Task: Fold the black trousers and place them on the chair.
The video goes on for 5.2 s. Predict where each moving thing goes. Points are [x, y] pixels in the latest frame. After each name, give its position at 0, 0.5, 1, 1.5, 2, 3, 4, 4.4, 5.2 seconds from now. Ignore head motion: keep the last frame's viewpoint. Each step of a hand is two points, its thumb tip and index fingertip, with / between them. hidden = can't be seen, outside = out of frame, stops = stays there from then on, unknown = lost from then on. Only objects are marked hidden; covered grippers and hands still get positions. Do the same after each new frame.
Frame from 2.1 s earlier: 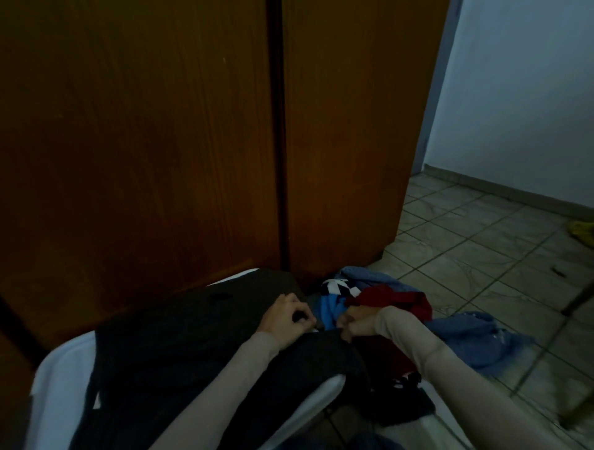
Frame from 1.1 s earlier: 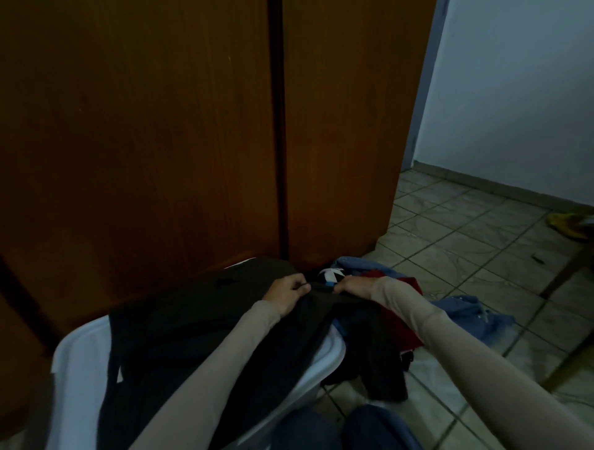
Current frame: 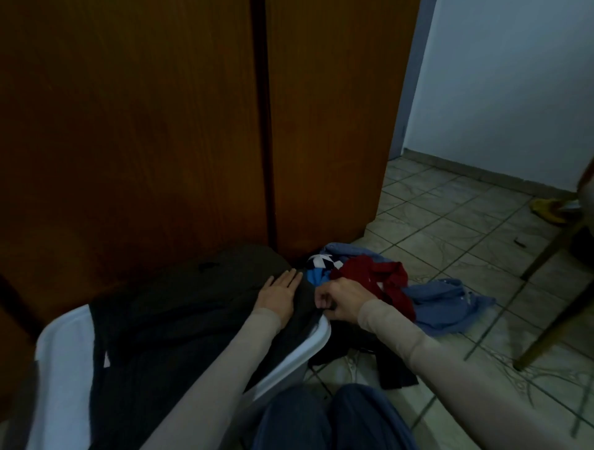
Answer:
black trousers: [223, 311] [208, 330] [209, 343] [173, 354] [147, 368] [178, 365] [172, 344] [174, 321] [171, 317]
left hand: [289, 293]/[299, 265] [264, 298]/[260, 271] [144, 337]/[88, 332] [83, 350]/[45, 315] [12, 399]/outside outside/[162, 384] [88, 388]/[104, 372] [91, 306]/[89, 303] [83, 318]/[72, 308]
right hand: [325, 310]/[318, 305] [318, 293]/[309, 294] [216, 328]/[215, 304] [179, 345]/[175, 319] [144, 375]/[133, 343] [208, 432]/[184, 382] [228, 318]/[234, 312] [239, 260]/[242, 259] [224, 249]/[232, 251]

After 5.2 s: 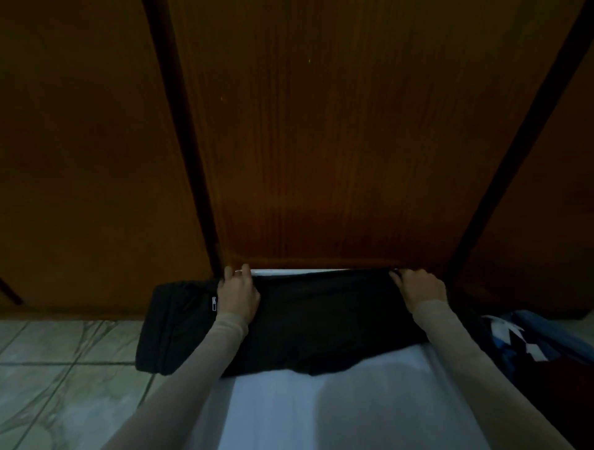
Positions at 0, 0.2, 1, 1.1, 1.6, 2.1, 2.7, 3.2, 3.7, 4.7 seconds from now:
black trousers: [316, 317] [318, 318] [321, 342] [321, 343] [309, 334] [319, 340] [315, 333] [315, 332] [306, 333] [302, 330]
left hand: [251, 281]/[246, 267] [259, 286]/[255, 267] [356, 356]/[360, 311] [359, 355]/[359, 312] [366, 341]/[375, 304] [384, 343]/[394, 305] [385, 349]/[397, 306] [439, 340]/[435, 307] [384, 342]/[383, 306] [401, 376]/[404, 378]
right hand: [393, 270]/[398, 274] [394, 273]/[405, 281] [416, 317]/[435, 297] [414, 320]/[437, 296] [445, 362]/[444, 317] [522, 357]/[524, 345] [526, 313]/[528, 296] [456, 324]/[470, 311] [444, 344]/[446, 313] [483, 342]/[490, 350]

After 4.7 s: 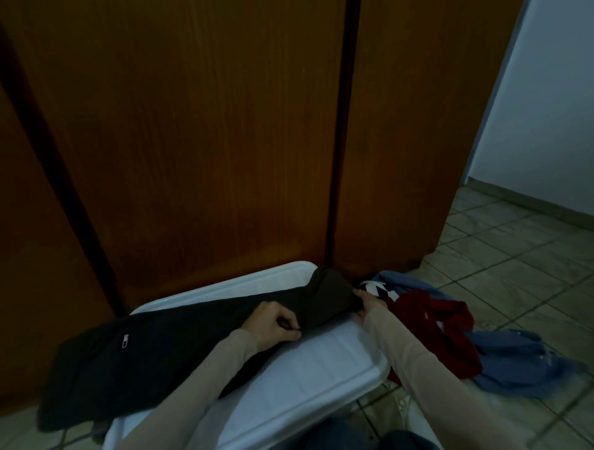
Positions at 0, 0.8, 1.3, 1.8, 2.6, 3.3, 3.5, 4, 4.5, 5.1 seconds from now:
black trousers: [218, 332] [231, 330] [203, 340] [190, 347] [199, 345] [282, 327] [289, 328] [276, 338] [255, 359] [225, 388]
left hand: [300, 333]/[300, 333] [279, 302]/[296, 312] unknown
right hand: [349, 292]/[357, 297] [318, 271]/[317, 253] [275, 337]/[261, 330] [265, 349]/[255, 339] [280, 317]/[284, 292] [358, 300]/[367, 285] [359, 310]/[375, 283] [346, 330]/[340, 314] [309, 336]/[317, 329] [288, 373]/[267, 381]

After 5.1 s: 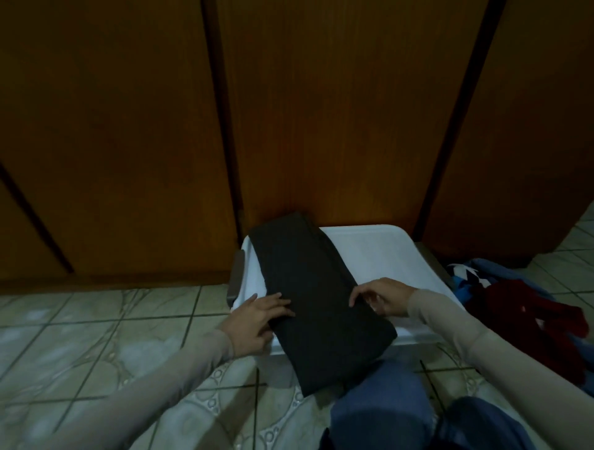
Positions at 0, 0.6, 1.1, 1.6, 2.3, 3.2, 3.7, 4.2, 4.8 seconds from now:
black trousers: [316, 299] [306, 279] [311, 278] [308, 274] [309, 270] [308, 273] [317, 268] [315, 272] [324, 275]
left hand: [276, 329]/[295, 308] [276, 289]/[274, 314] [278, 280]/[271, 282] [274, 275]/[267, 279] [274, 272]/[266, 279] [273, 293]/[280, 260] [282, 261]/[286, 273] [274, 255]/[261, 250] [308, 251]/[304, 233]
right hand: [368, 306]/[349, 305] [342, 303]/[350, 307] [337, 286]/[343, 294] [337, 301]/[348, 281] [363, 287]/[365, 283] [344, 291]/[330, 268] [337, 257]/[339, 256] [353, 250]/[359, 247] [360, 243]/[364, 239]

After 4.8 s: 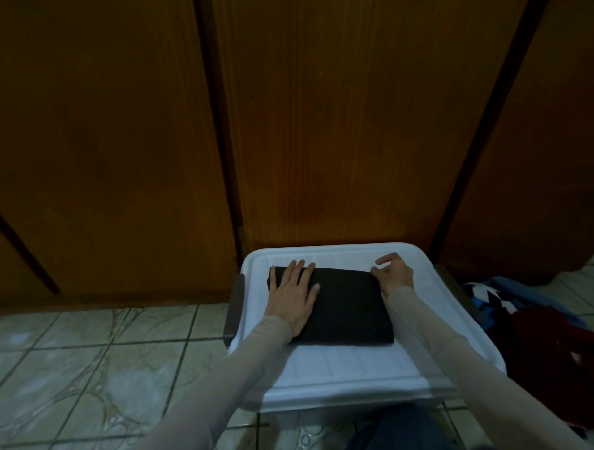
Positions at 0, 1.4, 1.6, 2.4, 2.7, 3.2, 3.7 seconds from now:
black trousers: [334, 305] [322, 307] [327, 311] [512, 290] outside hidden hidden
left hand: [316, 279]/[311, 257] [299, 288]/[272, 274] [302, 287]/[276, 277] [471, 258]/[431, 231] outside unknown
right hand: [374, 268]/[378, 263] [338, 288]/[373, 276] [346, 288]/[378, 282] [562, 263]/outside outside unknown

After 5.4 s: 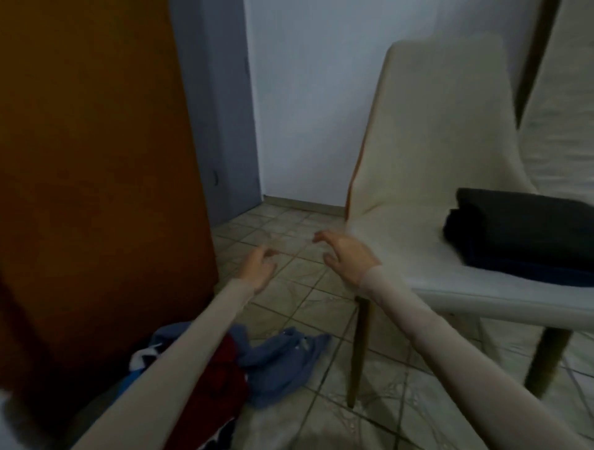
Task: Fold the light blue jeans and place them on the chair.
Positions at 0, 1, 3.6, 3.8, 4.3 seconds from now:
light blue jeans: [274, 362] [269, 359] outside outside outside
left hand: [273, 263]/[279, 252] [253, 356]/[257, 340] outside outside outside
right hand: [324, 253]/[313, 238] [279, 344]/[275, 333] outside outside outside

